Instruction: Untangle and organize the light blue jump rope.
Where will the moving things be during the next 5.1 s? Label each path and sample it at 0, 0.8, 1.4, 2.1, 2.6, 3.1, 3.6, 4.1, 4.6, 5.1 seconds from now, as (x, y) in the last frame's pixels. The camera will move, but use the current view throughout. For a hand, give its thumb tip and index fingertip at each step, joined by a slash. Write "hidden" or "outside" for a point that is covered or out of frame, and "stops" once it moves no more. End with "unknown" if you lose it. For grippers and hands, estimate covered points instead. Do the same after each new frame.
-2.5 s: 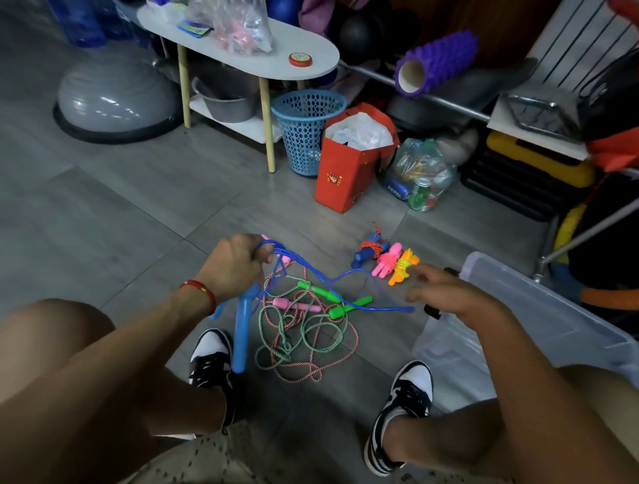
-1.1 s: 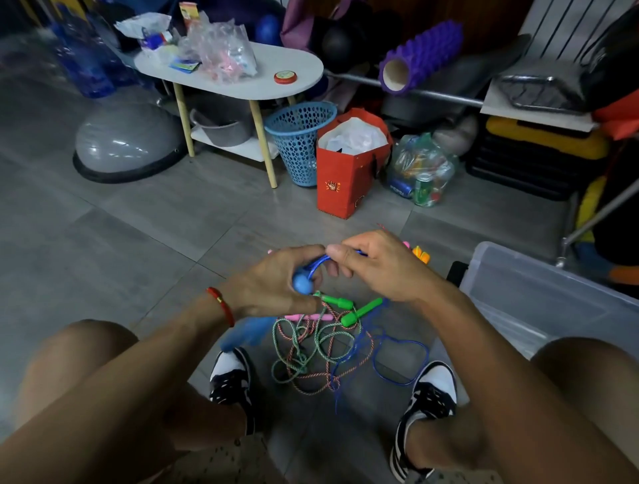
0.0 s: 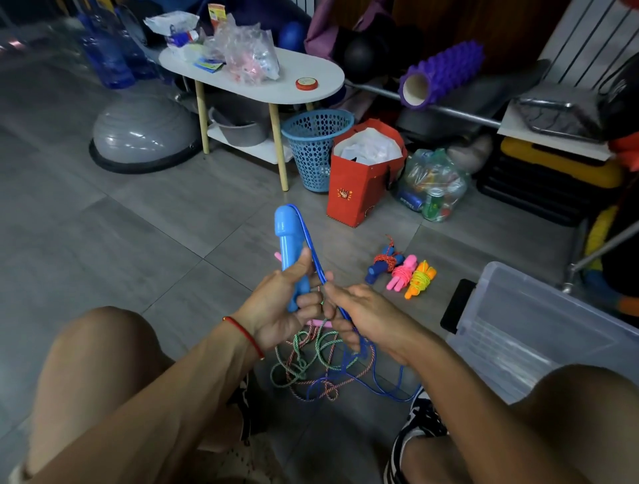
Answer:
light blue jump rope: (293, 254) (330, 322) (322, 288) (305, 297) (335, 350) (295, 300) (326, 343) (311, 300) (319, 339) (324, 317)
left hand: (312, 249)/(318, 271) (307, 298)/(313, 308) (335, 329)/(300, 280) (314, 340)/(292, 288) (333, 400)/(322, 332) (264, 246)/(290, 301) (318, 281)/(322, 339) (272, 244)/(303, 303) (312, 283)/(309, 342) (298, 260)/(349, 335)
right hand: (323, 283)/(326, 315) (349, 285)/(352, 281) (316, 306)/(317, 318) (312, 320)/(317, 319) (331, 318)/(334, 312) (304, 337)/(306, 345) (313, 326)/(326, 312) (314, 319)/(316, 344) (323, 326)/(342, 310) (331, 321)/(324, 318)

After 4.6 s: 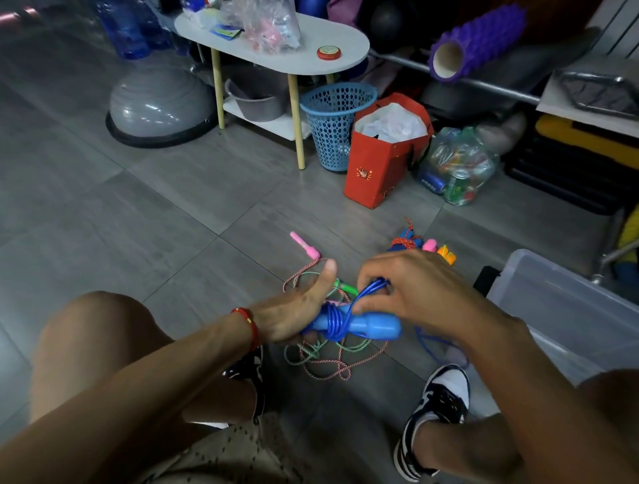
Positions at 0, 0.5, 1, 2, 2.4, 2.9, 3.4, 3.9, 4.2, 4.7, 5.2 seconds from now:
light blue jump rope: (341, 321) (346, 299) (314, 289) (299, 266) (330, 320) (343, 297) (308, 277) (331, 296) (327, 286) (327, 281) (312, 265)
left hand: (336, 264)/(328, 323) (323, 240)/(373, 319) (291, 248)/(290, 270) (259, 233)/(296, 280) (324, 265)/(327, 315) (305, 241)/(357, 306) (277, 231)/(317, 291) (320, 261)/(324, 278) (312, 267)/(327, 296) (340, 304)/(327, 273) (329, 280)/(323, 263)
right hand: (347, 308)/(366, 292) (351, 303)/(345, 300) (335, 328)/(343, 320) (329, 313)/(326, 330) (330, 305)/(341, 301) (348, 310)/(356, 317) (318, 318)/(322, 309) (325, 311)/(351, 326) (332, 299)/(350, 324) (354, 282)/(364, 309) (340, 279)/(340, 285)

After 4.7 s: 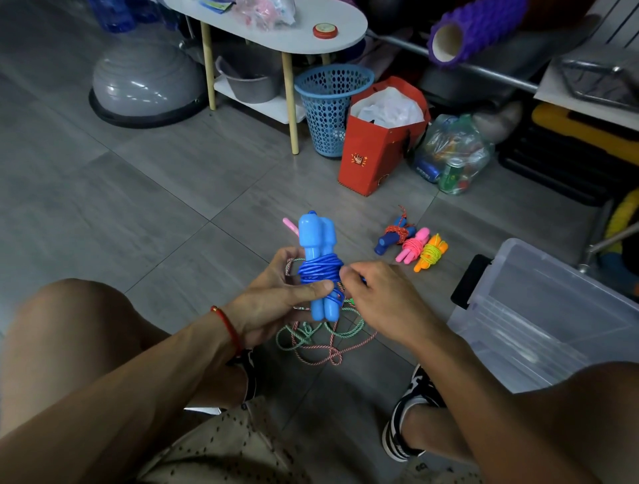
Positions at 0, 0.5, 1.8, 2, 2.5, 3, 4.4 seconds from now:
light blue jump rope: (321, 266) (305, 250) (295, 242) (294, 243) (286, 233) (289, 233) (297, 248)
left hand: (333, 290)/(320, 259) (322, 265)/(316, 248) (315, 248)/(326, 251) (322, 249)/(322, 244) (316, 235)/(303, 226) (317, 239)/(307, 234) (329, 256)/(321, 250)
right hand: (348, 267)/(357, 294) (334, 264)/(333, 270) (321, 274)/(328, 250) (321, 268)/(336, 260) (328, 257)/(336, 255) (338, 265)/(339, 257) (315, 283)/(328, 254)

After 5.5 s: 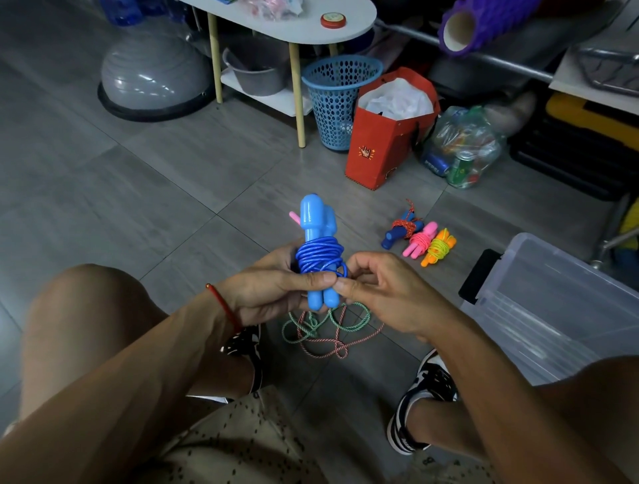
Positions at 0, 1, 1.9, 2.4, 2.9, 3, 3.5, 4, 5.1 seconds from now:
light blue jump rope: (319, 253) (323, 251) (330, 244) (325, 242) (321, 241) (317, 236) (305, 227) (296, 235) (336, 216)
left hand: (338, 279)/(339, 264) (336, 284)/(346, 250) (352, 263)/(350, 246) (341, 268)/(344, 243) (337, 275)/(351, 245) (336, 267)/(350, 237) (324, 235)/(325, 228) (321, 236)/(317, 234) (361, 217)/(340, 210)
right hand: (335, 283)/(340, 285) (341, 289)/(333, 286) (352, 267)/(361, 264) (352, 266)/(342, 257) (348, 266)/(338, 266) (360, 259)/(356, 256) (355, 263)/(351, 260) (343, 260)/(337, 259) (374, 237)/(368, 232)

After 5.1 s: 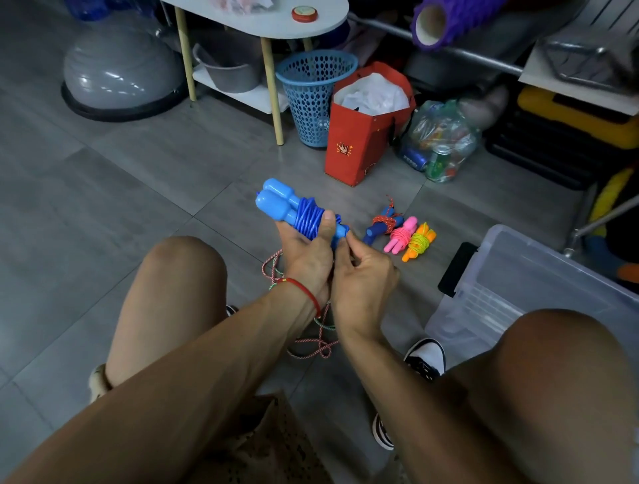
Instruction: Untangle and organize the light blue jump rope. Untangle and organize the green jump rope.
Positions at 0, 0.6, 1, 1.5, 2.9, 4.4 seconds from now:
light blue jump rope: (307, 216) (337, 216) (354, 215) (392, 226) (436, 248) (431, 255)
green jump rope: (326, 317) (326, 317) (326, 317) (326, 317) (326, 317) (325, 241)
left hand: (333, 216)/(312, 209) (358, 220)/(341, 214) (371, 224)/(359, 213) (400, 240)/(393, 224) (374, 228)/(380, 219) (315, 245)/(318, 245)
right hand: (346, 237)/(339, 231) (366, 230)/(360, 226) (379, 248)/(379, 240) (401, 252)/(406, 246) (443, 255)/(449, 259) (350, 299)/(355, 286)

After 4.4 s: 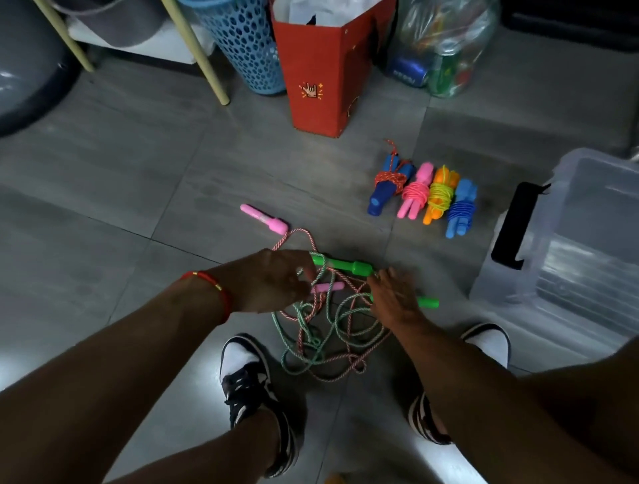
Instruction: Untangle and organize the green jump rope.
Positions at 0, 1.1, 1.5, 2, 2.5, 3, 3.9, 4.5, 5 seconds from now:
green jump rope: (329, 309) (350, 318) (344, 316) (330, 336) (343, 342) (354, 337) (362, 307) (374, 303) (364, 319)
pink jump rope with striped cord: (321, 291) (321, 291) (321, 291) (321, 291) (321, 291) (321, 291) (306, 255) (304, 254) (304, 250)
left hand: (312, 285)/(318, 281) (427, 259)/(409, 271) (291, 275)/(271, 296) (327, 275)/(294, 299) (380, 236)/(330, 242) (427, 228)/(394, 236) (340, 222)/(368, 181) (369, 246)/(382, 243) (363, 219)/(355, 228)
right hand: (373, 296)/(375, 276) (414, 290)/(411, 281) (537, 244)/(561, 302) (542, 212)/(618, 272) (540, 201)/(546, 283) (475, 236)/(484, 298) (437, 182)/(420, 228) (432, 223)/(426, 264) (371, 297)/(387, 301)

